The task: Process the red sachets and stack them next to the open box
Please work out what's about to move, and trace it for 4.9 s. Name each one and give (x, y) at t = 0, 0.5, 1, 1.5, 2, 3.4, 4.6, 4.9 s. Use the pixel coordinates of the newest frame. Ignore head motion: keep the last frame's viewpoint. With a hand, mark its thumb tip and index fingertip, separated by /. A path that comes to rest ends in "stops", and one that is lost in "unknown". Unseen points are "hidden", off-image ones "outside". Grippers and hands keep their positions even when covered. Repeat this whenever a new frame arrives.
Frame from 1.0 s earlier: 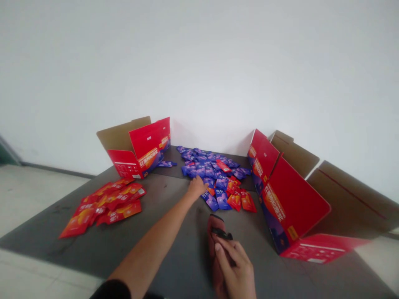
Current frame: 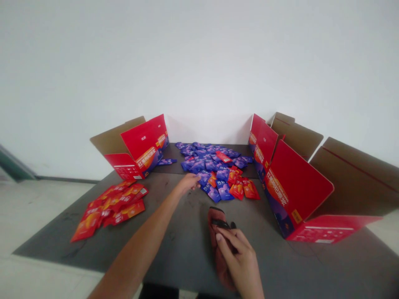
reddish-brown cloth with black trim: (219, 235) (218, 234) (219, 231) (219, 231) (219, 233) (212, 234) (188, 209) (157, 250)
red sachet: (212, 181) (210, 180) (208, 178) (205, 177) (187, 180) (181, 245) (179, 247) (187, 228)
left hand: (202, 177)/(200, 176) (206, 179)/(205, 177) (207, 174)/(204, 173) (206, 172)/(204, 172) (178, 174)/(176, 177) (165, 292)/(177, 276) (161, 296)/(176, 282) (163, 293)/(176, 284)
right hand: (220, 238)/(216, 229) (219, 237)/(216, 229) (219, 237)/(216, 229) (220, 237)/(216, 229) (220, 238)/(217, 228) (214, 236)/(212, 227) (183, 214)/(182, 211) (156, 265)/(154, 258)

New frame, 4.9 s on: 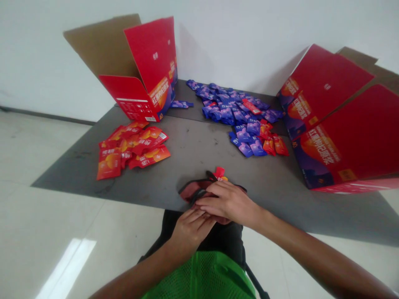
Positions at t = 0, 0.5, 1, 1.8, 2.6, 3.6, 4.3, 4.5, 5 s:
reddish-brown cloth with black trim: (203, 194) (204, 186) (211, 170) (214, 169) (216, 169) (221, 154) (214, 162) (205, 189) (255, 157)
red sachet: (220, 175) (221, 172) (213, 197) (214, 195) (215, 197) (217, 192) (215, 195) (221, 173) (219, 188)
left hand: (210, 223)/(219, 216) (212, 221)/(219, 217) (213, 222)/(220, 217) (213, 221)/(220, 217) (213, 220)/(220, 217) (214, 220)/(220, 217) (213, 220)/(219, 217) (213, 219)/(217, 219) (225, 204)/(223, 204)
right hand: (207, 205)/(199, 199) (211, 199)/(203, 193) (217, 185)/(210, 179) (216, 180)/(210, 175) (217, 183)/(210, 175) (218, 163)/(214, 158) (214, 176)/(208, 169) (207, 203)/(200, 195) (253, 162)/(250, 153)

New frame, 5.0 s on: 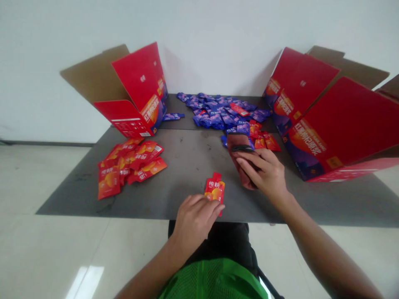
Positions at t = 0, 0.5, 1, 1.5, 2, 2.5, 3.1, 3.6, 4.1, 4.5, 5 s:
reddish-brown cloth with black trim: (243, 157) (273, 195) (270, 195) (268, 195) (263, 194) (211, 191) (219, 178) (214, 189) (205, 198) (221, 171) (231, 162)
red sachet: (214, 191) (216, 196) (210, 196) (213, 205) (221, 198) (210, 210) (215, 203) (212, 208) (228, 186) (218, 201) (220, 197)
left hand: (221, 207)/(220, 207) (224, 188)/(216, 178) (221, 179)/(215, 180) (214, 218)/(219, 217) (211, 224)/(216, 215) (205, 230)/(215, 223) stops
right hand: (241, 163)/(238, 154) (272, 196)/(271, 186) (271, 195)/(268, 185) (268, 195)/(266, 185) (264, 193)/(260, 185) (208, 201)/(204, 196) (218, 186)/(213, 180) (212, 198)/(207, 191) (204, 207)/(199, 201) (220, 179)/(215, 171) (227, 166)/(224, 161)

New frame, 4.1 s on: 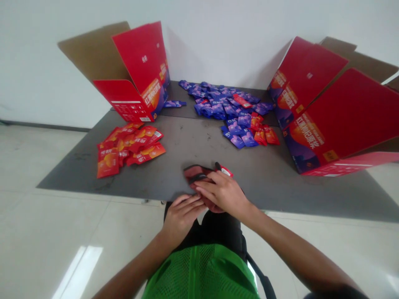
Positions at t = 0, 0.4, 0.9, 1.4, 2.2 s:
reddish-brown cloth with black trim: (201, 182) (220, 157) (230, 150) (224, 154) (225, 155)
red sachet: (225, 173) (214, 186) stops
right hand: (200, 190)/(196, 185) (218, 165)/(213, 157) (226, 153)/(223, 148) (222, 159)/(220, 155) (224, 161)/(219, 153)

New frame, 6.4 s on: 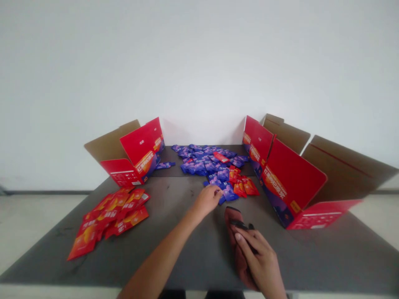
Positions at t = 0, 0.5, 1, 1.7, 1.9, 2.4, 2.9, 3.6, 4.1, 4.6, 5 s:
reddish-brown cloth with black trim: (238, 237) (240, 239) (240, 243) (242, 240) (243, 240) (240, 239) (191, 232) (182, 231) (182, 218) (187, 205) (187, 214)
red sachet: (240, 189) (242, 187) (244, 183) (202, 216) (189, 239) (192, 246) (192, 253) (192, 259) (193, 252) (192, 247) (191, 247)
left hand: (222, 191)/(222, 193) (250, 197)/(243, 187) (250, 191)/(246, 184) (198, 217)/(199, 204) (186, 242)/(185, 225) (187, 282)/(191, 263) (185, 297)/(195, 282) (185, 294)/(195, 282) (185, 293)/(195, 282) (184, 291)/(194, 281) (183, 290)/(194, 281)
right hand: (239, 238)/(234, 228) (240, 240)/(233, 232) (240, 239)/(234, 231) (243, 241)/(239, 232) (243, 241)/(240, 232) (239, 239)/(237, 230) (198, 249)/(191, 242) (184, 244)/(180, 238) (183, 234)/(180, 229) (186, 217)/(183, 212) (188, 223)/(185, 219)

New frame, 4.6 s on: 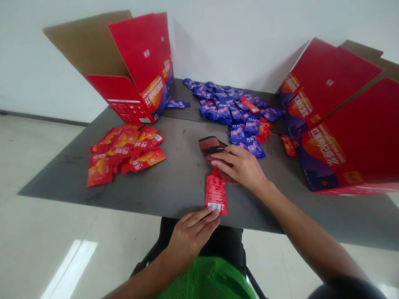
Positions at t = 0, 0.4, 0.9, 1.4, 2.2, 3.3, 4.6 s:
reddish-brown cloth with black trim: (216, 154) (212, 163) (207, 179) (204, 191) (213, 156) (216, 156) (219, 155)
red sachet: (216, 194) (216, 193) (216, 201) (217, 174) (216, 192) stops
right hand: (215, 167)/(210, 161) (214, 173)/(209, 168) (209, 189)/(203, 184) (208, 199)/(202, 194) (212, 164)/(208, 160) (216, 167)/(211, 162) (218, 162)/(213, 156)

